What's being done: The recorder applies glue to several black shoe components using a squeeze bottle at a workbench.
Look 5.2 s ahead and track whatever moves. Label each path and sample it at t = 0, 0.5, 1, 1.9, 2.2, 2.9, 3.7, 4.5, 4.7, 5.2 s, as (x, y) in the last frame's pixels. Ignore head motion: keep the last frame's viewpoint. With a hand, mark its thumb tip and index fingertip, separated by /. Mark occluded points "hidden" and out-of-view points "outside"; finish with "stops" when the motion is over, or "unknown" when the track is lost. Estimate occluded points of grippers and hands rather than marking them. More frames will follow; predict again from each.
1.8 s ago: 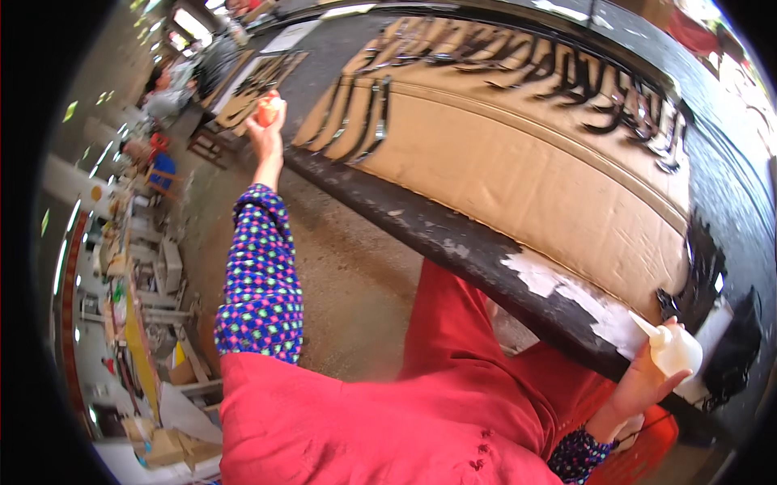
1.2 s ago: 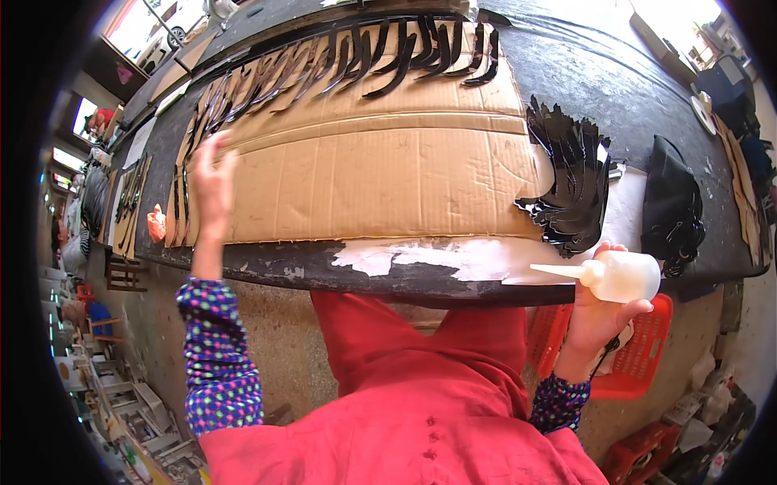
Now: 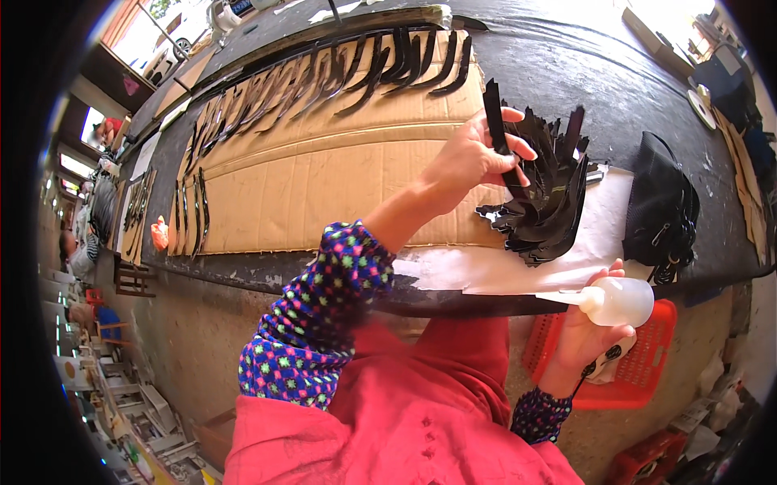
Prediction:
translucent glue squeeze bottle: (617, 302) (595, 280) (535, 282) (529, 289) (531, 292) (511, 296) (513, 300) (519, 290) (502, 289) (496, 289)
curved black shoe strip: (500, 143) (349, 295) (357, 291) (352, 311) (346, 313) (341, 312) (340, 310) (342, 311) stops
left hand: (516, 156)/(519, 125) (377, 267)/(395, 269) (358, 296)/(376, 301) (354, 307)/(368, 310) (351, 307)/(363, 314) (351, 312)/(358, 317) (351, 308)/(357, 313) (354, 313)/(355, 318) (354, 314)/(356, 319) (353, 323)/(357, 322)
right hand: (632, 333)/(621, 269) (612, 317)/(611, 243) (530, 317)/(556, 234) (520, 327)/(557, 233) (528, 333)/(549, 236) (512, 352)/(528, 241) (504, 352)/(526, 243) (514, 326)/(531, 234) (490, 324)/(517, 230) (482, 323)/(514, 229)

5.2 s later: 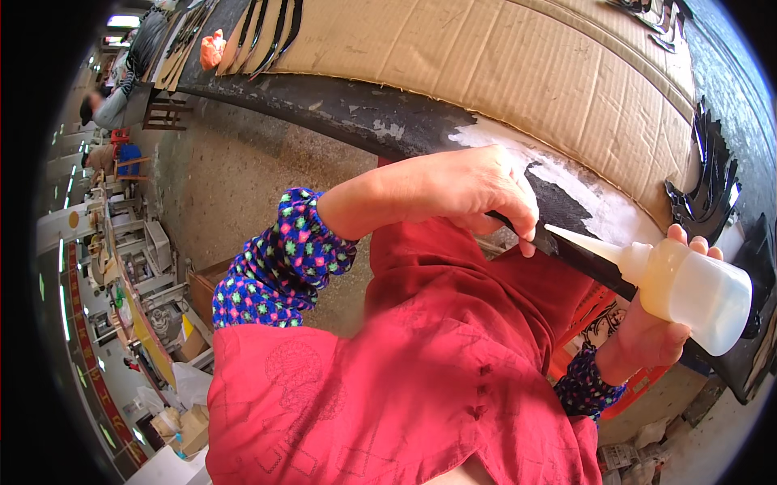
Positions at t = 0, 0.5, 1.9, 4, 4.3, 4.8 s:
curved black shoe strip: (505, 222) (504, 221) (504, 212) (500, 212) (498, 210) (303, 104)
left hand: (507, 239)/(518, 241) (504, 237)/(522, 242) (496, 218)/(523, 220) (485, 215)/(517, 226) (486, 217)/(517, 224) (363, 37)/(358, 67)
right hand: (688, 330)/(711, 241) (685, 331)/(711, 239) (682, 335)/(705, 251) (680, 337)/(703, 258) (677, 336)/(701, 252) (700, 325)/(713, 263)

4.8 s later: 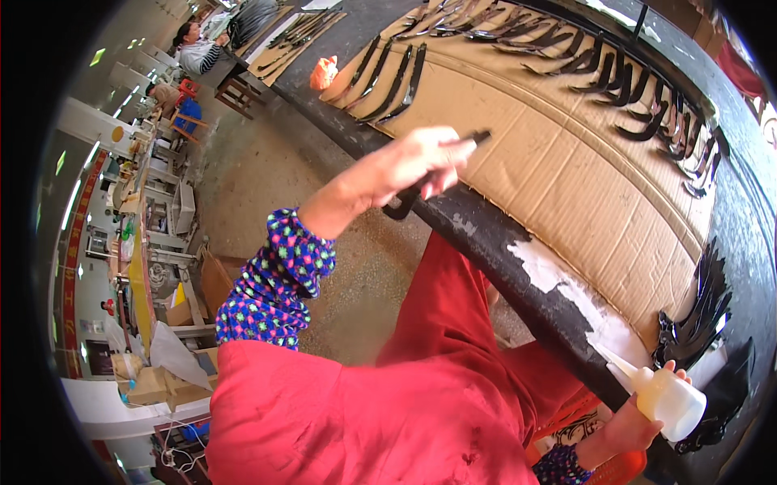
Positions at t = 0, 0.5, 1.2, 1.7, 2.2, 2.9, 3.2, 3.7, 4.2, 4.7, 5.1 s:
translucent glue squeeze bottle: (668, 403) (681, 409) (660, 459) (661, 456) (674, 418) (660, 405) (658, 409) (660, 411) (662, 402) stops
curved black shoe strip: (419, 184) (412, 91) (417, 99) stops
curved black shoe strip: hidden hidden hidden (711, 304) (563, 315) (552, 325) (555, 324) (557, 328) stops
left hand: (478, 148)/(463, 169) (442, 55)/(416, 59) (715, 323)/(713, 293) (725, 295)/(726, 282) (569, 332)/(567, 322) (546, 337)/(544, 330) (551, 335)/(547, 329) (552, 336)/(546, 330) (552, 340)/(546, 338) stops
right hand: (662, 424)/(686, 378) (677, 433)/(695, 389) (651, 478)/(678, 448) (651, 478)/(676, 442) (668, 444)/(695, 394) (643, 439)/(686, 374) (641, 438)/(687, 379) (642, 443)/(684, 381) (650, 428)/(688, 368) unknown

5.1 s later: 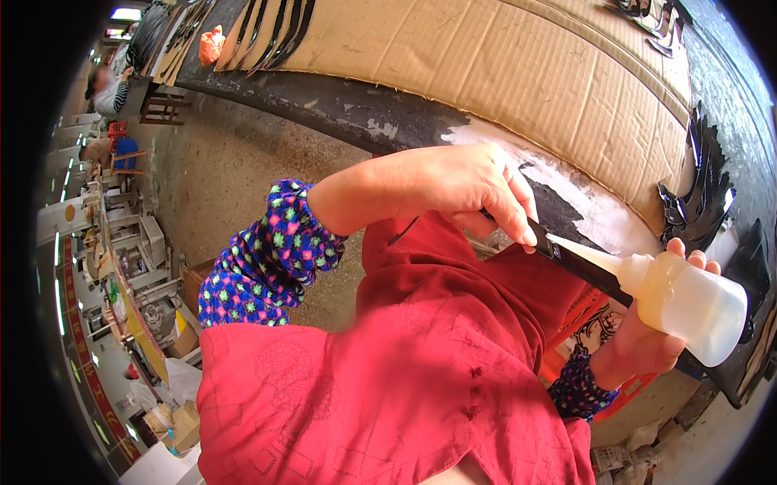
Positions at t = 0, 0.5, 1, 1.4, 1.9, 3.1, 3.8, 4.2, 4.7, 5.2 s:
translucent glue squeeze bottle: (687, 306) (686, 307) (684, 313) (683, 317) (674, 302) (622, 193) (636, 200) (686, 235) (710, 305) (696, 357)
curved black shoe strip: (532, 230) (528, 223) (529, 224) (526, 227) (508, 230) (410, 196) (413, 188) (304, 49) (326, 18) (326, 18)
left hand: (528, 245)/(522, 243) (527, 237)/(523, 234) (530, 235)/(529, 231) (519, 236)/(510, 231) (503, 244)/(498, 239) (400, 200)/(393, 207) (405, 191)/(402, 198) outside/(329, 1) outside (704, 150)/(689, 129)

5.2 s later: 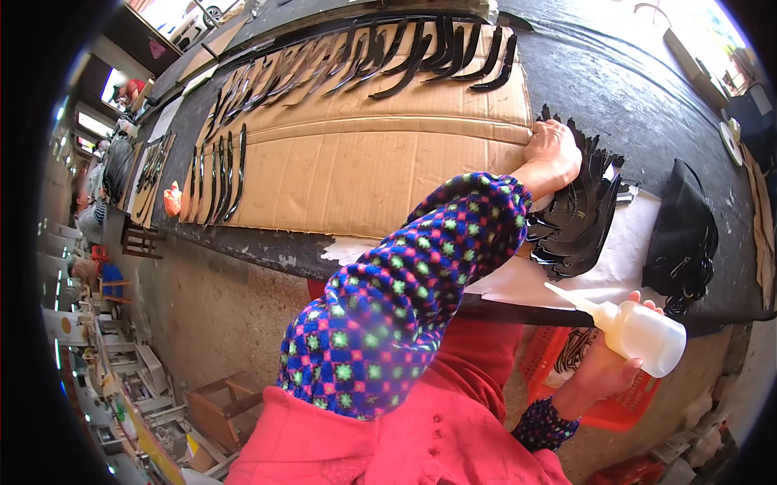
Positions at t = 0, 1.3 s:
translucent glue squeeze bottle: (641, 336) (488, 295)
left hand: (574, 145)/(553, 136) (332, 325)/(341, 323)
right hand: (642, 361)/(661, 308) (505, 340)/(487, 234)

